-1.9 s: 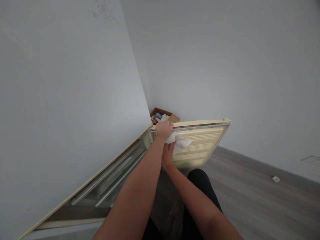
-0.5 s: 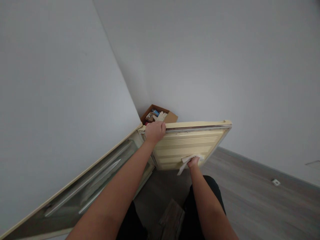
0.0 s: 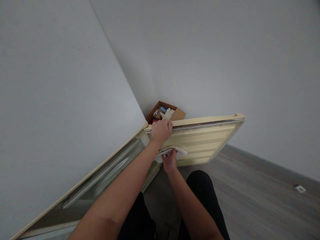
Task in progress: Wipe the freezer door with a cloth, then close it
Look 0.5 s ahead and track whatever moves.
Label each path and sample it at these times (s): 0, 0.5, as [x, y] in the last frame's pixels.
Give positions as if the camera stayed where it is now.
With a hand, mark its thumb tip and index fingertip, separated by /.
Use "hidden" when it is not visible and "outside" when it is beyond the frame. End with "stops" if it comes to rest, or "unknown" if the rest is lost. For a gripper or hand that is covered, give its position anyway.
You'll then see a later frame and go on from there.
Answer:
white cloth: [171, 152] [191, 148]
right hand: [174, 149]/[170, 145] [199, 145]/[194, 144]

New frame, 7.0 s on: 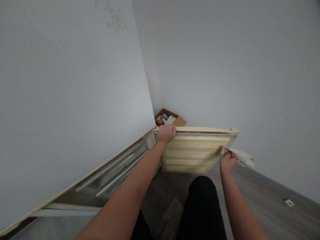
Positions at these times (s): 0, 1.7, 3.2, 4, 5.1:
cream and white freezer door: [194, 149] [189, 159] [195, 172] [162, 202] [125, 188]
white cloth: hidden [232, 145] [223, 156] [173, 218] outside
clear plastic tray: [170, 219] hidden outside outside outside

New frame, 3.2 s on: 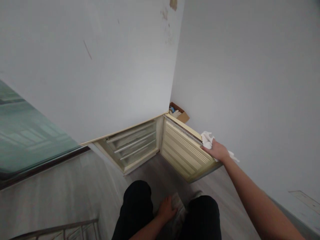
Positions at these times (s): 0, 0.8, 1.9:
cream and white freezer door: [189, 149] [163, 160] [136, 151]
white cloth: [211, 142] [172, 163] [197, 201]
clear plastic tray: [178, 212] [166, 234] [166, 234]
left hand: [178, 211]/[173, 199] [163, 210]/[156, 190] [110, 165]/[110, 166]
right hand: [201, 147]/[211, 143] [163, 171]/[169, 167] [198, 205]/[198, 197]

